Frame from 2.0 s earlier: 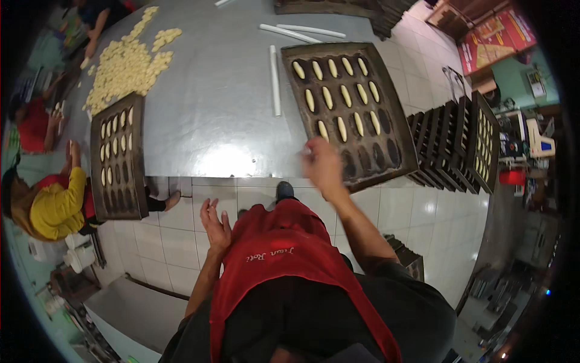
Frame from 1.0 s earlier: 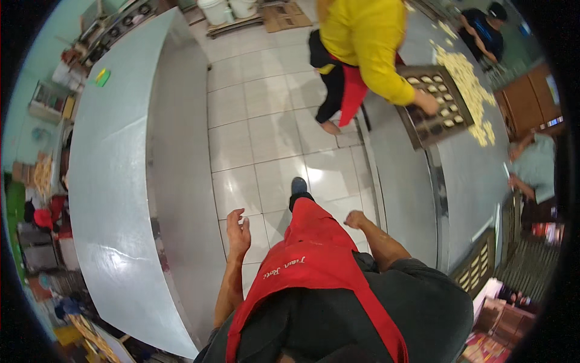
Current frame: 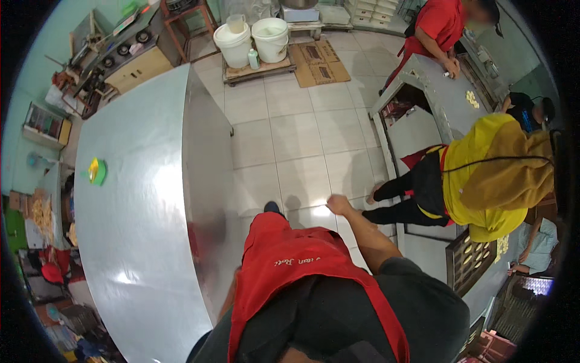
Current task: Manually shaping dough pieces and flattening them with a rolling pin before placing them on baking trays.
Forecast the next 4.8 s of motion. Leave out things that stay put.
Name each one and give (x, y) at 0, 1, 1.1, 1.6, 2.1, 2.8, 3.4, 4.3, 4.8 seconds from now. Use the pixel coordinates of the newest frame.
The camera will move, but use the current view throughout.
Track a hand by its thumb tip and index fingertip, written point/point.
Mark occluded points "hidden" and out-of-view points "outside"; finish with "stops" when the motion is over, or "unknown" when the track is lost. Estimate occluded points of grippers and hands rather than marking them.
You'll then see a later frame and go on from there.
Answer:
left hand: (243, 263)/(241, 262) (252, 118)/(253, 123) (250, 115)/(252, 121) (244, 47)/(245, 51) (263, 61)/(261, 66) (271, 44)/(270, 51) (268, 44)/(269, 51) (272, 63)/(275, 70) (261, 72)/(263, 78)
right hand: (323, 204)/(327, 202) (344, 74)/(347, 77) (341, 70)/(344, 72) (329, 62)/(331, 64) (310, 22)/(311, 23) (312, 31)/(315, 33) (309, 23)/(310, 25) (233, 24)/(235, 25) (231, 28)/(240, 27)

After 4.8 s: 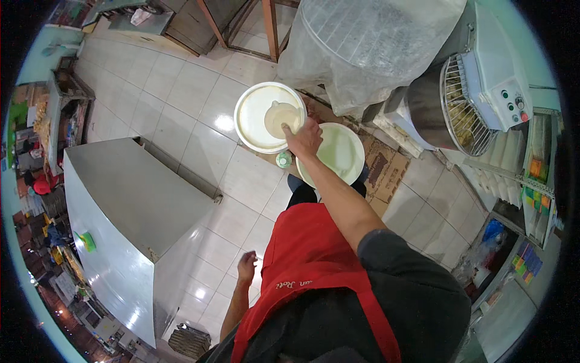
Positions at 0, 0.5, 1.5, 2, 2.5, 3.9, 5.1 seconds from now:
translucent plastic pitcher: (282, 120) (333, 151) (331, 149) (414, 117) (471, 97) (328, 147) (436, 99)
left hand: (254, 254)/(256, 252) (258, 262)/(259, 261) (257, 254)/(259, 252) (281, 224)/(282, 224) (293, 218)/(292, 218) (247, 264)/(248, 261) (291, 229)/(290, 227)
right hand: (287, 126)/(310, 123) (332, 157)/(332, 168) (333, 149)/(329, 161) (416, 130)/(407, 139) (459, 116)/(458, 120) (332, 145)/(325, 157) (435, 119)/(434, 127)

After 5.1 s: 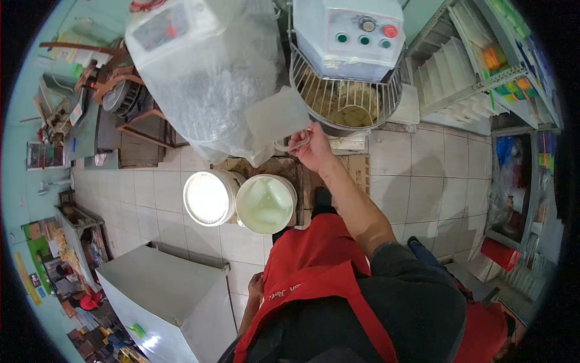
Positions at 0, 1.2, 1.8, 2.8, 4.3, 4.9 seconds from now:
translucent plastic pitcher: (278, 117) (246, 211) (204, 201) (204, 201) hidden hidden
left hand: (262, 275)/(264, 273) (247, 293)/(250, 290) (221, 286)/(225, 285) (240, 268)/(240, 264) outside/(301, 362) outside
right hand: (306, 126)/(304, 136) (259, 203)/(261, 209) (223, 220)/(231, 215) (251, 330)/(248, 329) outside outside

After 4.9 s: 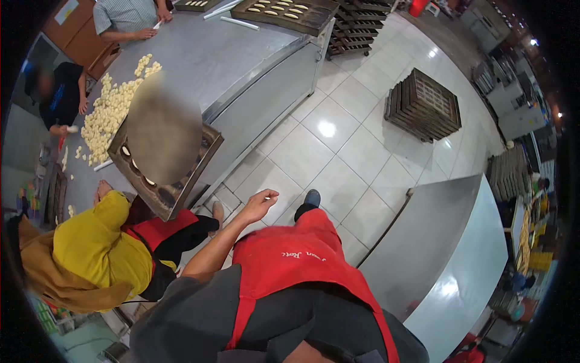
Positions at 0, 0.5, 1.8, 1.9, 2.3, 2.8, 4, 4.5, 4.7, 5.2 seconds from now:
white rolling pin: (239, 23) (239, 23) (250, 40) (248, 40) (254, 46) (244, 22) (244, 22) (244, 22) (242, 20) (239, 42)
pale dough piece: hidden hidden (244, 41) (243, 44) (243, 49) (248, 49) (270, 19) (304, 2) stops
pale dough piece: hidden hidden hidden hidden hidden hidden (203, 68) (223, 72) (241, 54) (241, 51)
left hand: (275, 197)/(276, 193) (226, 92)/(227, 90) (246, 47)/(234, 39) (235, 46)/(222, 39) (256, 59)/(242, 51) (261, 59)/(252, 52) (201, 62)/(198, 61) (225, 67)/(221, 65) (244, 53)/(235, 49) (230, 48)/(216, 40)
right hand: (340, 266)/(344, 267) (356, 97)/(358, 99) (254, 42)/(247, 39) (252, 43)/(244, 41) (260, 52)/(255, 46) (259, 52)/(247, 48) (272, 23)/(274, 20) (292, 10)/(289, 6) (245, 29)/(242, 22) (242, 44)/(237, 38)

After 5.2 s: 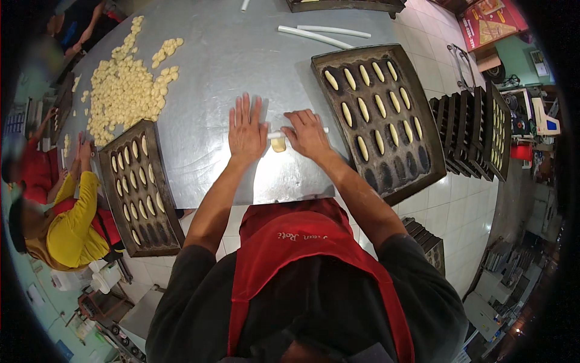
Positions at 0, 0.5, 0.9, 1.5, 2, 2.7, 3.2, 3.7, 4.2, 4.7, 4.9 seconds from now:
white rolling pin: (282, 134) (321, 113) (321, 113) (321, 113) (321, 113) (300, 149) (303, 153) (304, 119) stops
pale dough piece: (278, 143) (283, 141) (278, 160) (322, 157) (365, 155) (372, 181) stops
pale dough piece: hidden hidden hidden hidden (220, 108) (287, 140) (285, 140) (285, 151) (290, 151) (296, 152) (403, 158)
pale dough piece: hidden hidden hidden hidden hidden hidden hidden hidden hidden (240, 119) (245, 138)
left hand: (267, 130)/(258, 105) (284, 156)/(277, 133) (277, 186)/(280, 168) (170, 81)/(166, 72) (220, 105)/(219, 100) (281, 155)/(281, 131) (283, 176)/(283, 150) (282, 178)/(282, 159) (175, 79)/(169, 72) (244, 117)/(242, 109) (249, 137)/(248, 129)
right hand: (286, 136)/(286, 121) (296, 139)/(294, 122) (279, 151)/(276, 138) (265, 155)/(268, 132) (365, 171)/(373, 165) (300, 153)/(300, 142) (302, 156)/(306, 144) (292, 159)/(290, 152) (264, 144)/(271, 118) (308, 161)/(310, 150) (391, 169)/(403, 164)

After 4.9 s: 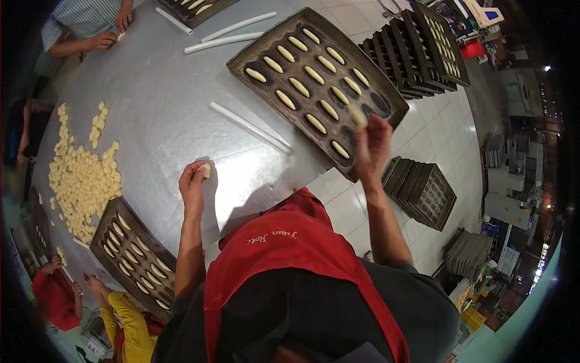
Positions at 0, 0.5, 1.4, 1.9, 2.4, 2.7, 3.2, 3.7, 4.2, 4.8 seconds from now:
white rolling pin: (251, 127) (248, 129) (258, 108) (258, 108) (258, 108) (258, 108) (258, 108) (253, 158) (242, 147) (263, 103)
pale dough piece: (357, 114) (349, 134) stops
pale dough piece: (205, 171) (239, 164) (240, 164) (220, 187) (238, 172) (249, 163) (311, 138) (362, 120) stops
pale dough piece: hidden hidden hidden hidden hidden (170, 162) (204, 171) (237, 158) (237, 160) hidden
left hand: (207, 168)/(202, 161) (248, 174)/(237, 159) (240, 172)/(228, 156) (215, 192)/(209, 185) (114, 154)/(109, 150) (170, 159)/(165, 157) (208, 170)/(201, 162) (235, 168)/(221, 149) (254, 191)/(243, 170) (244, 192)/(238, 179)
right hand: (350, 131)/(360, 120) (258, 145)/(256, 132) (248, 155)/(236, 144) (228, 183)/(218, 164) (226, 186)/(219, 165) (262, 165)/(259, 157) (338, 126)/(337, 112) (255, 156)/(247, 145) (263, 156)/(261, 144) (235, 165)/(225, 148)

